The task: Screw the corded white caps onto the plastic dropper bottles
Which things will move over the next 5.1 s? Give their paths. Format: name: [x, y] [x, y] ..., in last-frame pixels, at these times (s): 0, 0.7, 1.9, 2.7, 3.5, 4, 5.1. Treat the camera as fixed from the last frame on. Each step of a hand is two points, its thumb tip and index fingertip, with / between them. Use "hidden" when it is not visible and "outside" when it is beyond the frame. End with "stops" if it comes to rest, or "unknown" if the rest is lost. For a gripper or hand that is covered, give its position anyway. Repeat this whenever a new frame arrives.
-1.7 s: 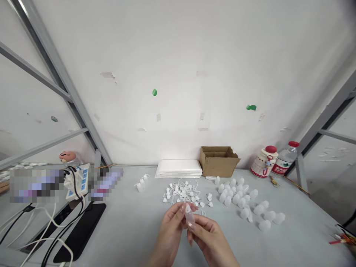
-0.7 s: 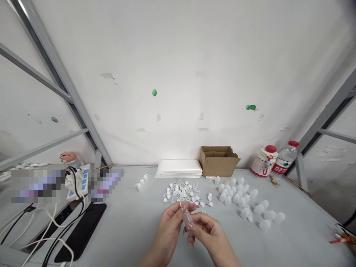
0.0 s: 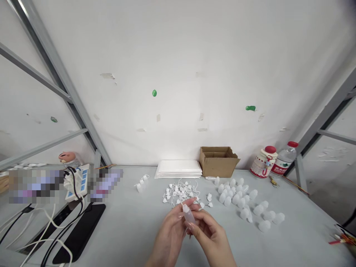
translucent plastic dropper bottle: [189, 216] [188, 220] [189, 222] [210, 208] [204, 208] [199, 212] [192, 217]
white corded cap: hidden hidden hidden hidden [177, 202] [184, 208] [184, 207]
left hand: [184, 212]/[192, 200] [183, 214]/[193, 207] [182, 216]/[193, 206] [174, 207]/[172, 197] [177, 202]/[176, 203] [187, 209]/[182, 209] [187, 206]/[191, 207]
right hand: [188, 222]/[185, 218] [188, 224]/[184, 223] [186, 226]/[188, 226] [213, 208]/[207, 211] [204, 211]/[202, 210] [198, 215]/[199, 211] [195, 221]/[191, 213]

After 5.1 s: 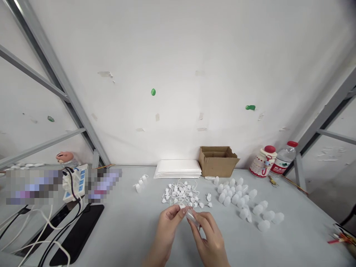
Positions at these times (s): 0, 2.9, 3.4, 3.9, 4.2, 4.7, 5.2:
translucent plastic dropper bottle: [192, 217] [200, 212] [202, 212] [206, 219] [197, 222] [198, 220] [195, 222]
white corded cap: [183, 208] [195, 203] [196, 203] [202, 205] [192, 207] [195, 206] [188, 211]
right hand: [194, 221]/[190, 214] [200, 213]/[199, 220] [201, 212]/[200, 219] [208, 215]/[198, 223] [201, 216]/[189, 228] [202, 217]/[193, 226] [195, 222]/[190, 224]

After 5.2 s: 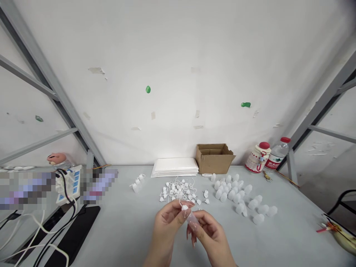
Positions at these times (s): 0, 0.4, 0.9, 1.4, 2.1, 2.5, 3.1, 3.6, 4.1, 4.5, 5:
translucent plastic dropper bottle: [192, 220] [190, 227] [196, 219] [199, 226] [199, 226] [200, 225] [199, 217] [198, 218] [148, 206] [130, 196] [131, 195]
white corded cap: [185, 209] [185, 215] [186, 211] [186, 216] [186, 215] [187, 215] [188, 209] [187, 210] [153, 200] [130, 193] [131, 192]
left hand: [188, 207]/[189, 209] [185, 207]/[190, 211] [167, 191]/[172, 187] [173, 196]/[180, 188] [174, 198]/[182, 191] [178, 199]/[182, 189] [177, 195]/[184, 198] [180, 201]/[187, 204] [156, 200]/[155, 196] [133, 194]/[131, 192] [136, 192]/[131, 187]
right hand: [192, 220]/[187, 222] [193, 215]/[183, 231] [194, 218]/[188, 223] [195, 226]/[191, 230] [194, 226]/[191, 231] [194, 225]/[191, 230] [196, 217]/[192, 221] [196, 218]/[190, 222] [189, 218]/[180, 217] [187, 223]/[181, 225] [186, 225]/[181, 230]

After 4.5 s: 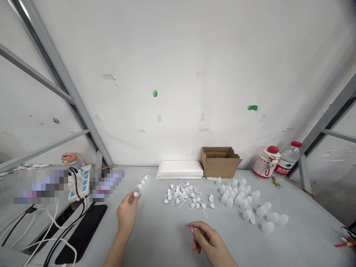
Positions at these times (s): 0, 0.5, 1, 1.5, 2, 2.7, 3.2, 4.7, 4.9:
translucent plastic dropper bottle: [229, 202] [229, 202] [229, 202] [232, 203] [230, 209] [200, 214] [192, 220] [204, 212] [202, 214]
white corded cap: hidden hidden hidden hidden [196, 206] [188, 211] [185, 201] [195, 207] [192, 209]
left hand: [138, 195]/[136, 192] [141, 193]/[136, 188] [166, 209]/[164, 203] [194, 215]/[197, 207] [198, 219]/[205, 219] [185, 197]/[183, 200] [185, 199]/[184, 194] [195, 221]/[202, 209] [192, 207]/[191, 199]
right hand: [191, 226]/[185, 228] [191, 228]/[186, 233] [214, 210]/[213, 207] [231, 202]/[233, 199] [225, 209]/[226, 208] [197, 215]/[193, 210] [190, 225]/[187, 225] [200, 215]/[198, 210] [197, 217]/[196, 211]

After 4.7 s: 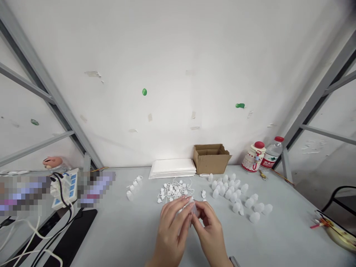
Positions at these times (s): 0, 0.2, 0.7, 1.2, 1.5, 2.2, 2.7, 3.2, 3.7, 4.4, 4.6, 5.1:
translucent plastic dropper bottle: [192, 208] [191, 210] [192, 211] [191, 214] [187, 215] [186, 214] [186, 214] [187, 214] [187, 215] stops
left hand: [186, 218]/[193, 205] [183, 205]/[182, 197] [183, 201]/[181, 203] [187, 204]/[186, 201] [180, 201]/[181, 199] [176, 200]/[185, 200] [178, 203]/[186, 201] [178, 204]/[187, 202] [180, 207]/[188, 201] [178, 205]/[187, 204] stops
right hand: [191, 211]/[190, 207] [189, 214]/[187, 208] [191, 215]/[188, 207] [189, 217]/[187, 210] [186, 215]/[182, 215] [191, 210]/[185, 223] [189, 213]/[182, 218] [187, 214]/[183, 215] [193, 211]/[188, 225] [192, 213]/[186, 227] [190, 214]/[184, 226] [190, 214]/[184, 225]

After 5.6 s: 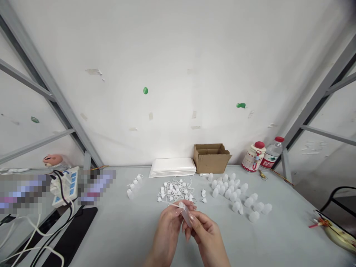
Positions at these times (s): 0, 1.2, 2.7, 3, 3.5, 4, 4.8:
right hand: [190, 214]/[184, 224] [192, 214]/[184, 223] [190, 224]/[187, 214] [188, 222]/[186, 216] [190, 225]/[189, 217] [186, 221]/[185, 220] [186, 222]/[185, 223]

